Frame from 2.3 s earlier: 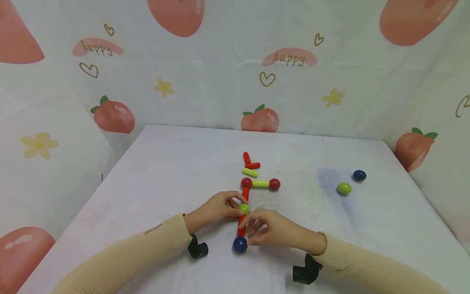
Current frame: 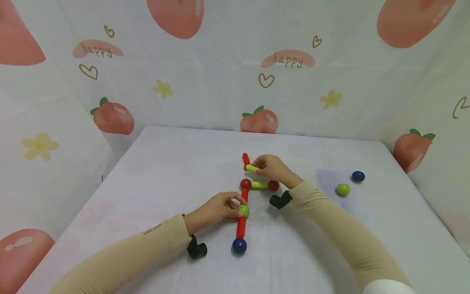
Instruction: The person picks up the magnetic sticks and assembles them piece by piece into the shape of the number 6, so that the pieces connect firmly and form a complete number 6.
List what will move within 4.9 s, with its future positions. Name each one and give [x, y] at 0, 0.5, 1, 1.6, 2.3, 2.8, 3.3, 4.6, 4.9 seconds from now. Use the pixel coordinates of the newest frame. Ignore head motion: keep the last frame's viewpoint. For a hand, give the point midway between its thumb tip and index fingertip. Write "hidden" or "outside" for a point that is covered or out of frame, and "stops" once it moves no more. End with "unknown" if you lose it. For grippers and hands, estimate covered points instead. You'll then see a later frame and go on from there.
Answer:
yellow-green magnetic stick: [253, 169] [263, 163] [264, 176] [259, 208] [258, 213] stops
right hand: [252, 171] [261, 164] [262, 177] [257, 210] [256, 214] [255, 214] [255, 215] [255, 162] [254, 160]

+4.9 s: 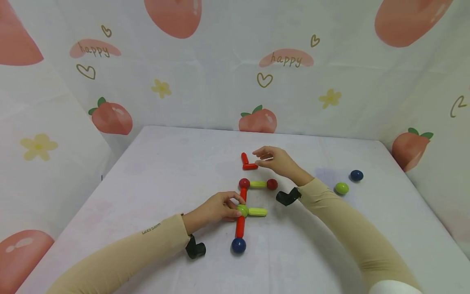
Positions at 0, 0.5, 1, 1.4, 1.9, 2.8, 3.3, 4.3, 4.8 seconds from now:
red magnetic stick: [250, 167] [250, 167] [250, 166] [251, 167] [257, 164] [268, 161] [263, 181] [259, 244] [258, 245]
right hand: [253, 159] [250, 162] [249, 166] [251, 169] [257, 166] [267, 162] [261, 185] [257, 247] [256, 249]

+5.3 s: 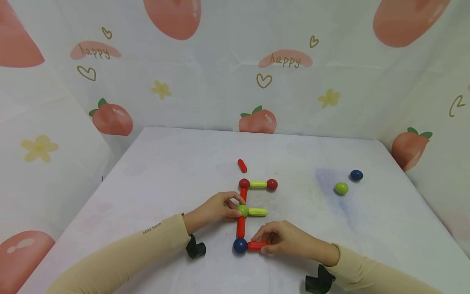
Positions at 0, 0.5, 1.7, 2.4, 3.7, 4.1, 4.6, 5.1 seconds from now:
right hand: [255, 250] [256, 249] [255, 250] [272, 213] [332, 178] [332, 187] [333, 191] [330, 188]

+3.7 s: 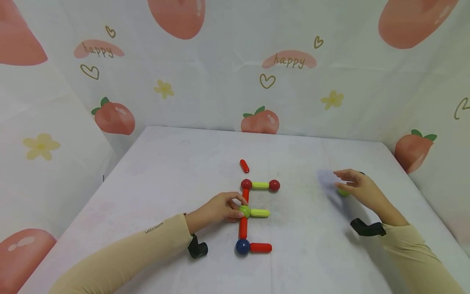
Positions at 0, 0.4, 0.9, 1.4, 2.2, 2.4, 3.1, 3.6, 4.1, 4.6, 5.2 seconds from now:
green magnetic ball: [343, 191] [344, 191] [345, 193] [342, 190] [319, 185] [312, 187] [283, 206] [277, 213] stops
right hand: [335, 180] [335, 189] [335, 193] [333, 190] [310, 184] [303, 186] [276, 208] [270, 216] stops

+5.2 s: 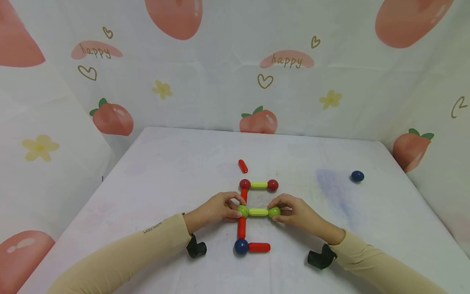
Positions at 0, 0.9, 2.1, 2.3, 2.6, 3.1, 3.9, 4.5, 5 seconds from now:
red magnetic stick: [243, 166] [243, 166] [243, 166] [243, 166] [243, 166] [243, 166] [242, 164] [248, 150] [260, 146]
right hand: [269, 216] [268, 217] [251, 151] [245, 151] [241, 155] [239, 163] [239, 164] [243, 148] [257, 142]

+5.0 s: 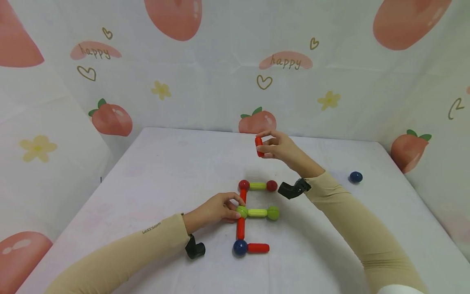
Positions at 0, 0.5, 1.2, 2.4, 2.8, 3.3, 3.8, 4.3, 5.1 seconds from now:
red magnetic stick: [259, 147] [269, 159] [281, 194] [277, 230] stops
right hand: [256, 143] [266, 156] [278, 192] [275, 230] [274, 231] [274, 229] [274, 229] [276, 227] [327, 164]

